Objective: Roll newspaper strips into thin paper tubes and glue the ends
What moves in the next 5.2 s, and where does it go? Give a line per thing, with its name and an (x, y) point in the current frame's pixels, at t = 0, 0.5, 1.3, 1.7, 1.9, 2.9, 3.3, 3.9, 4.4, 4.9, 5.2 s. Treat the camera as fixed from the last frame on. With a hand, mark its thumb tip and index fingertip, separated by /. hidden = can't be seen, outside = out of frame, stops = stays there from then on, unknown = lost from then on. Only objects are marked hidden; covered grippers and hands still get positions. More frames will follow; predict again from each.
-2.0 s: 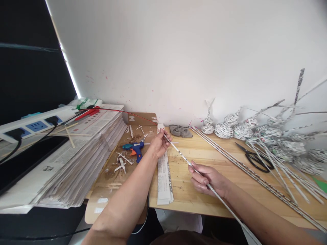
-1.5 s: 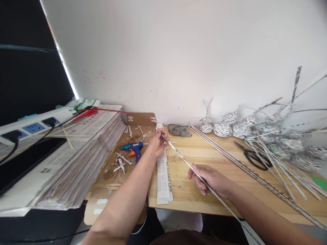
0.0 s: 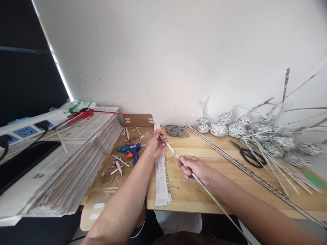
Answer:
right hand: (180, 157)/(180, 167) (178, 154)/(178, 163) (176, 151)/(175, 160) (174, 150)/(175, 160) (175, 149)/(174, 159) (174, 147)/(172, 158) (178, 156)/(181, 167) (183, 160)/(186, 172) (180, 166)/(186, 174) (181, 161)/(184, 174) (178, 159)/(182, 167)

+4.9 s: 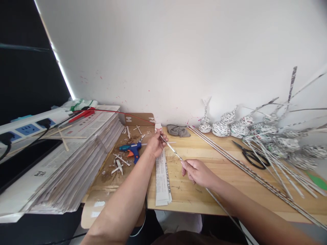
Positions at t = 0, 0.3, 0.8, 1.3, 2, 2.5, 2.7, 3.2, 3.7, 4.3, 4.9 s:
rolled newspaper tube: (198, 178) (197, 177) (193, 175) (190, 174) (193, 171) (194, 169) (192, 170) (195, 172) (197, 172) stops
left hand: (160, 128)/(162, 133) (161, 129)/(163, 134) (162, 129)/(165, 133) (164, 131)/(166, 135) (171, 134)/(174, 139) (174, 137)/(176, 139) (174, 137)/(176, 140) (177, 140)/(179, 140) (178, 143)/(180, 142) (180, 145)/(180, 144) (178, 141)/(176, 140)
right hand: (182, 161)/(185, 174) (179, 159)/(183, 167) (173, 149)/(174, 159) (170, 143)/(170, 153) (173, 144)/(171, 149) (176, 145)/(176, 148) (175, 144)/(173, 150) (176, 140)/(174, 137) (175, 139)/(173, 139) (175, 140)/(175, 141) (177, 138)/(177, 139)

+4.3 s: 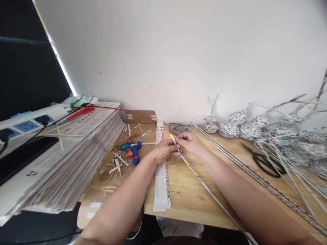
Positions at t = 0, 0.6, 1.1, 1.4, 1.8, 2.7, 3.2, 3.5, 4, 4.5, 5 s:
rolled newspaper tube: (200, 179) (200, 180) (201, 180) (201, 180) (200, 180) (193, 187) (162, 215) (151, 226) (142, 238) (149, 230) (150, 231)
blue hot glue gun: (134, 148) (134, 148) (134, 148) (134, 148) (134, 148) (134, 148) (134, 148) (134, 148) (141, 145) (150, 153) (151, 168)
left hand: (182, 147)/(182, 145) (180, 142)/(177, 141) (179, 142)/(180, 141) (179, 140)/(179, 140) (178, 141)/(178, 140) (167, 143)/(166, 146) (124, 177)/(125, 174) (109, 191)/(111, 186) (98, 199)/(104, 194) (100, 192)/(104, 185) (103, 189)/(106, 184)
right hand: (176, 141)/(176, 142) (179, 138)/(179, 140) (178, 138)/(178, 139) (178, 139)/(177, 140) (178, 137)/(178, 139) (167, 147)/(167, 154) (139, 160)/(145, 165) (128, 158)/(137, 161) (130, 166)/(132, 165) (131, 182)/(132, 175) (124, 211)/(136, 195)

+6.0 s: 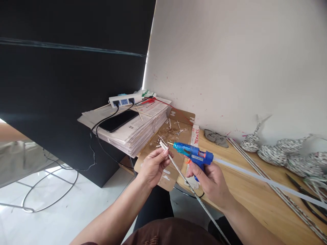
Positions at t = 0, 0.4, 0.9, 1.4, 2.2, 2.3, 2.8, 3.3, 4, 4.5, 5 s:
rolled newspaper tube: (192, 189) (191, 189) (191, 188) (191, 188) (189, 188) (189, 188) (186, 188) (184, 187) (181, 188) (184, 186) (204, 193)
blue hot glue gun: (196, 156) (196, 160) (197, 160) (197, 160) (197, 161) (196, 161) (196, 161) (197, 157) (175, 138) stops
left hand: (168, 152)/(168, 149) (170, 155)/(169, 150) (171, 155)/(170, 151) (171, 156)/(170, 152) (170, 156)/(169, 152) (170, 156)/(169, 152) (167, 155)/(167, 151) (164, 155)/(164, 152) (160, 159)/(160, 155) (164, 157)/(163, 154) (176, 158)/(174, 156)
right hand: (192, 165)/(190, 170) (191, 170)/(187, 166) (192, 169)/(188, 169) (192, 170)/(190, 170) (191, 171)/(188, 168) (191, 171)/(188, 166) (190, 171)/(188, 167) (190, 166)/(191, 169) (176, 133)/(171, 142) (172, 136)/(173, 142) (181, 170)/(185, 177)

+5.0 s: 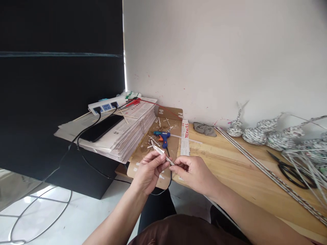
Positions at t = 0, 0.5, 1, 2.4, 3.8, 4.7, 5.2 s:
rolled newspaper tube: (195, 185) (201, 192) (206, 190) (221, 199) (239, 204) (293, 188) (276, 173)
left hand: (164, 156)/(163, 154) (173, 160)/(171, 158) (176, 160)/(174, 159) (189, 161)/(188, 159) (198, 162)/(195, 162) (193, 161)/(190, 161) (185, 167)/(185, 165)
right hand: (171, 168)/(176, 173) (181, 168)/(181, 181) (186, 169)/(186, 181) (203, 175)/(201, 190) (222, 185)/(215, 197) (267, 168)/(259, 168) (241, 143)/(240, 142)

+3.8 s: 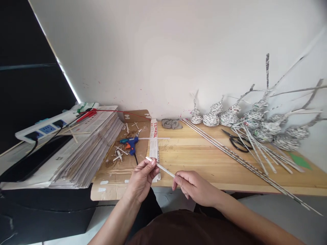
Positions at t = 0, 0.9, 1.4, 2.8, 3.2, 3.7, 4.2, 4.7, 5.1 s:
rolled newspaper tube: (192, 189) (234, 156) (226, 147) hidden hidden hidden hidden hidden hidden
blue hot glue gun: (132, 142) (132, 142) (132, 142) (132, 142) (132, 142) (132, 142) (129, 142) (126, 146) (125, 148)
left hand: (155, 162)/(154, 162) (151, 161)/(151, 161) (147, 170)/(148, 167) (154, 169)/(153, 171) (154, 168)/(152, 172) (152, 155)/(153, 157) (143, 142)/(148, 138) (138, 151)/(144, 152) (140, 158)/(144, 157)
right hand: (176, 177)/(175, 190) (215, 146)/(212, 147) (199, 129)/(199, 128) (161, 155)/(157, 156) (160, 159)/(155, 156) (162, 150)/(162, 151) (165, 145)/(165, 138) (165, 143)/(167, 148) (163, 148)/(160, 148)

